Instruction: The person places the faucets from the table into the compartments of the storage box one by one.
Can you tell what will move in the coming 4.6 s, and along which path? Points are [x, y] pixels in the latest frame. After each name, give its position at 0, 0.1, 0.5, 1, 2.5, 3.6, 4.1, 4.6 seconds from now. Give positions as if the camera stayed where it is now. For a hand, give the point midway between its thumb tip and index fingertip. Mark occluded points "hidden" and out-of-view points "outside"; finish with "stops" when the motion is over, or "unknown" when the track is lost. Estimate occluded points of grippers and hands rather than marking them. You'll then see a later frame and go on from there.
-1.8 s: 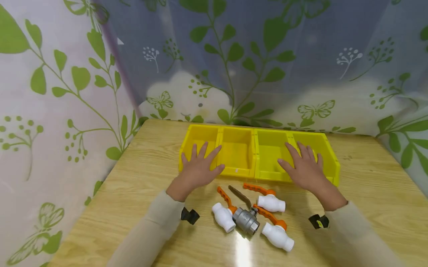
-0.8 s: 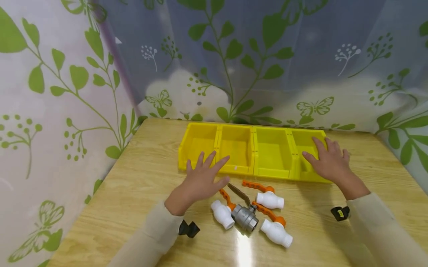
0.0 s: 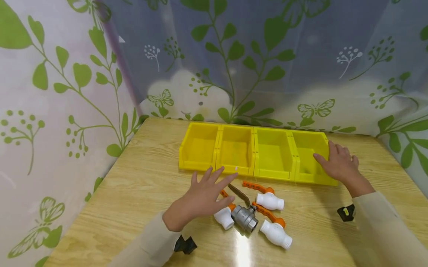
white plastic valve with orange handle: [225, 217] [225, 217] [225, 217] [225, 217] [226, 214] [227, 214] [226, 209] [226, 194]
left hand: [235, 184] [235, 186] [235, 193] [236, 202] [234, 212] [233, 213] [232, 208] [233, 193]

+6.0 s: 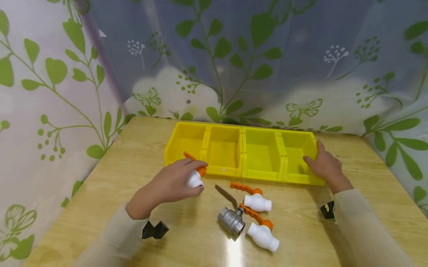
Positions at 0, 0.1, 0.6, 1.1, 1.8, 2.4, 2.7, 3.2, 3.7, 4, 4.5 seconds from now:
white plastic valve with orange handle: [195, 177] [194, 176] [192, 171] [191, 164] [184, 160] [177, 157] [172, 155] [170, 154] stops
left hand: [205, 177] [205, 172] [203, 170] [201, 162] [195, 159] [187, 156] [183, 155] [181, 153] stops

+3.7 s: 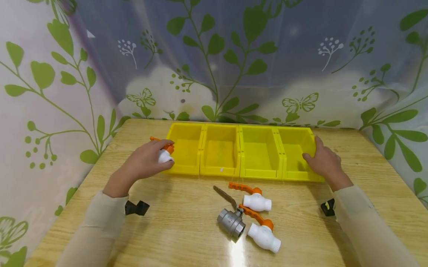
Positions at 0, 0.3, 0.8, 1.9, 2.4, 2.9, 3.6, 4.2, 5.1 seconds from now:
white plastic valve with orange handle: [165, 154] [164, 154] [164, 154] [164, 153] [166, 153] [167, 151] [173, 148] [179, 150] [184, 153]
left hand: [176, 153] [175, 153] [176, 153] [174, 153] [176, 151] [176, 150] [183, 148] [189, 149] [193, 152]

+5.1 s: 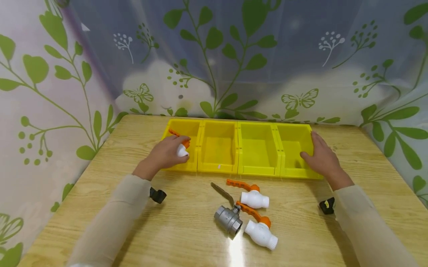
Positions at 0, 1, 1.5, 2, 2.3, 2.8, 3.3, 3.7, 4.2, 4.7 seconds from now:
white plastic valve with orange handle: [182, 149] [186, 149] [188, 149] [189, 151] stops

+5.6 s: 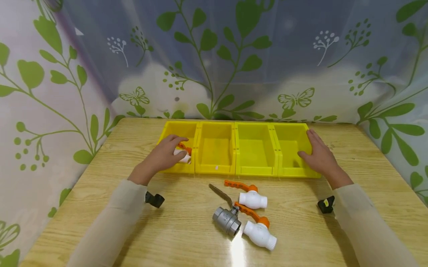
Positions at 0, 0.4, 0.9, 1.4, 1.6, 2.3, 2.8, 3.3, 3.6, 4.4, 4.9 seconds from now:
left hand: [189, 147] [190, 147] [198, 150] [204, 153] [206, 155] [216, 162] [223, 171] [229, 176] [232, 177] [240, 185] [244, 193]

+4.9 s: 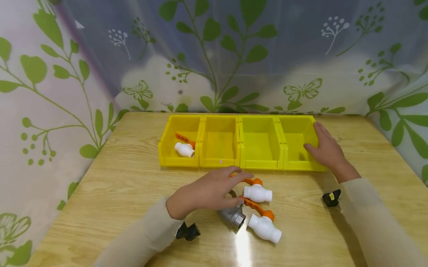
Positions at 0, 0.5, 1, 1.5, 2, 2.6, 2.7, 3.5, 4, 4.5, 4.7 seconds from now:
left hand: [248, 187] [243, 201] [240, 211] [240, 218] [241, 217] [241, 218] [242, 217] [241, 217] [241, 217] [238, 219] [236, 220]

